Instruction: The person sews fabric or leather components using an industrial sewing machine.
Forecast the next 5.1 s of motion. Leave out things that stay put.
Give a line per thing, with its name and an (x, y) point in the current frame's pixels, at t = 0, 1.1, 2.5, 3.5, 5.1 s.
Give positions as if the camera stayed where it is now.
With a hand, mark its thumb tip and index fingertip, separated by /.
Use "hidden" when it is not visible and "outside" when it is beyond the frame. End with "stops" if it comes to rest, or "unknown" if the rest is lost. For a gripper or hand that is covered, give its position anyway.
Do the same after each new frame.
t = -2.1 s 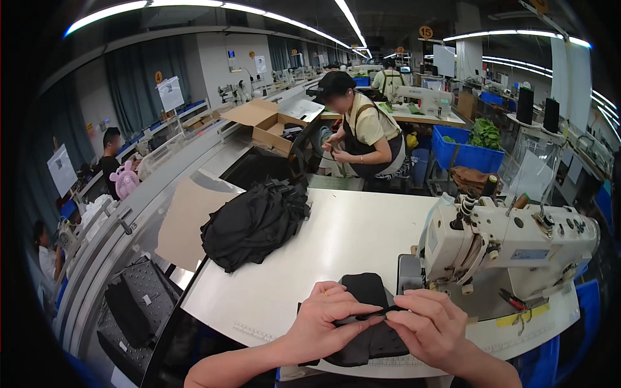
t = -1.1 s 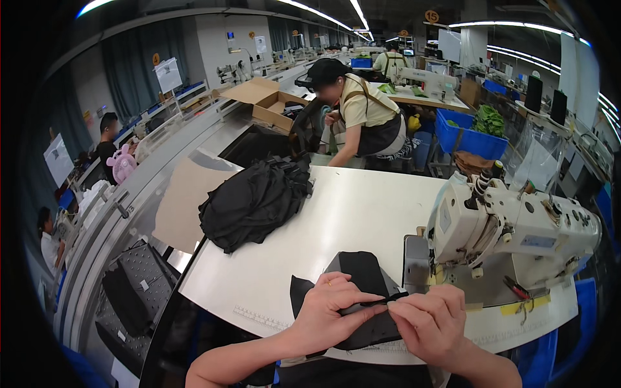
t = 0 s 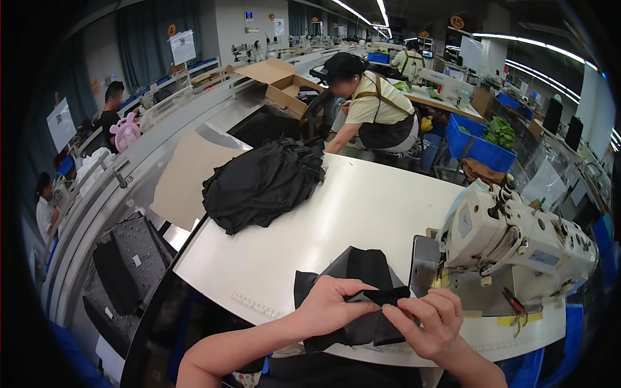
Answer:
black studded fabric cap piece: (359, 296) (358, 297) (348, 293) (388, 268) (388, 273)
left hand: (374, 311)/(380, 296) (374, 323)/(386, 309) (400, 285)/(405, 282) (429, 303)/(440, 295) (416, 295)/(433, 283)
right hand: (402, 316)/(392, 308) (403, 317)/(404, 312) (404, 312)/(393, 317) (430, 299)/(424, 308) (429, 301)/(423, 316)

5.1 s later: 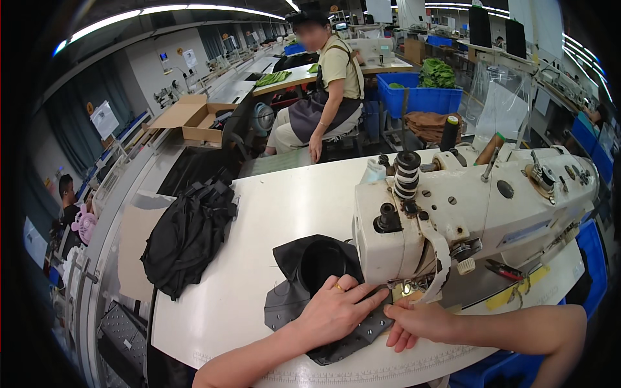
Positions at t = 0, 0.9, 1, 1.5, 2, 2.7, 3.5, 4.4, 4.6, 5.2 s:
left hand: (367, 310)/(383, 291) (365, 314)/(380, 292) (367, 317)/(381, 297) (367, 315)/(382, 300) (369, 314)/(384, 297) (367, 315)/(379, 305) (362, 315)/(378, 305) (364, 316)/(379, 306) (370, 315)/(382, 304) (370, 305)/(383, 295)
right hand: (387, 311)/(389, 326) (387, 308)/(389, 324) (387, 308)/(388, 323) (389, 306)/(390, 320) (420, 300)/(419, 295) (416, 316)/(395, 305) (412, 322)/(397, 313) (416, 316)/(404, 309) (420, 312)/(399, 304) (412, 304)/(398, 293)

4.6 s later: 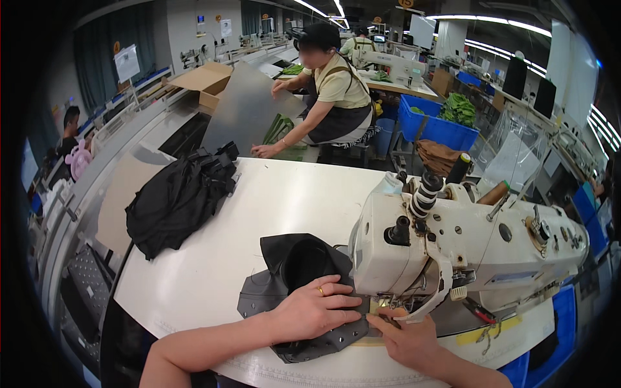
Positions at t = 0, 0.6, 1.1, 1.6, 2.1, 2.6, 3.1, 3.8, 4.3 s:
black studded fabric cap piece: (301, 295) (303, 285) (304, 278) (309, 272) (310, 273) (304, 264) (304, 260) (309, 257) (310, 256)
left hand: (343, 323)/(357, 315) (345, 314)/(360, 307) (346, 301)/(361, 296) (352, 310)/(358, 297) (334, 332)/(356, 311) (335, 329)/(358, 302) (335, 321)/(356, 298) (342, 321)/(358, 295) (340, 321)/(357, 295)
right hand: (391, 332)/(373, 319) (386, 323)/(375, 309) (388, 319)/(375, 301) (385, 322)/(370, 311) (384, 324)/(367, 311) (388, 322)/(372, 306) (390, 322)/(373, 310) (594, 245)/(598, 229) (579, 264)/(578, 258)

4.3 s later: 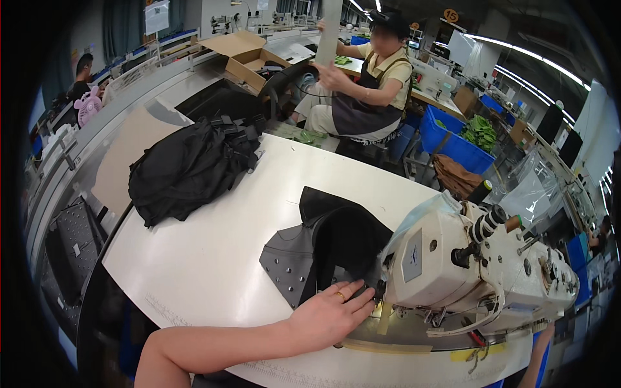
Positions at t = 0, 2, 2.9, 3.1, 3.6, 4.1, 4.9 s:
black studded fabric cap piece: (328, 252) (278, 293) (271, 379) (278, 375) outside outside outside
left hand: (347, 322)/(370, 299) (293, 369)/(283, 356) outside/(309, 367) outside/(311, 368) outside outside outside

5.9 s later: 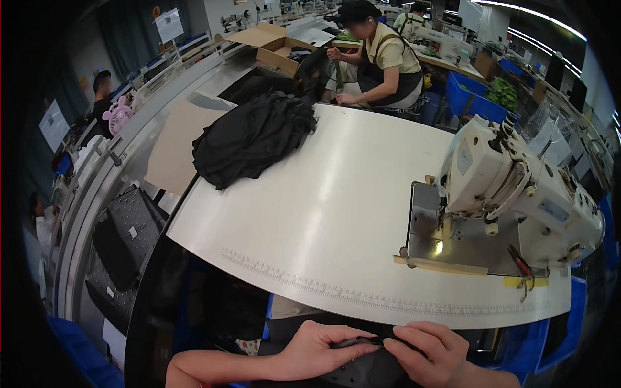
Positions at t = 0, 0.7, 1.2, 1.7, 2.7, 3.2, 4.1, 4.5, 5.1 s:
black studded fabric cap piece: (369, 367) (362, 366) (369, 365) (353, 355) (374, 247) (384, 233) stops
left hand: (368, 349)/(375, 335) (361, 349)/(370, 331) (361, 350)/(371, 337) (348, 346)/(352, 334) (419, 233)/(418, 227) (424, 224)/(439, 206) (422, 248)/(435, 230) stops
right hand: (402, 352)/(395, 343) (397, 363)/(385, 348) (397, 346)/(395, 330) (366, 347)/(374, 339) (428, 256)/(420, 268) (432, 247)/(431, 258) (433, 247)/(431, 265) (433, 244)/(435, 274) (433, 246)/(432, 269)

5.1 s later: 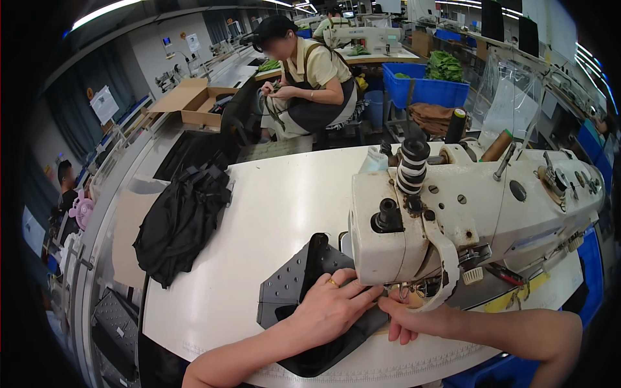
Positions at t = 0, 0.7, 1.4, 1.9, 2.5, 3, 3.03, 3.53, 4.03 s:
black studded fabric cap piece: (316, 305) (318, 303) (319, 301) (317, 304) (318, 307) (320, 308) (319, 308) (320, 321) (320, 321)
left hand: (367, 308)/(379, 289) (366, 308)/(379, 289) (365, 308)/(378, 289) (365, 307)/(375, 295) (365, 305)/(376, 294) (365, 305)/(377, 294) (365, 305)/(377, 294) (360, 309)/(377, 297) (354, 315)/(377, 302)
right hand: (381, 303)/(388, 324) (378, 303)/(386, 322) (379, 302)/(382, 318) (377, 298)/(384, 317) (379, 301)/(384, 309) (395, 309)/(410, 314) (400, 305)/(413, 308) (404, 316)/(400, 309) (401, 325)/(390, 312)

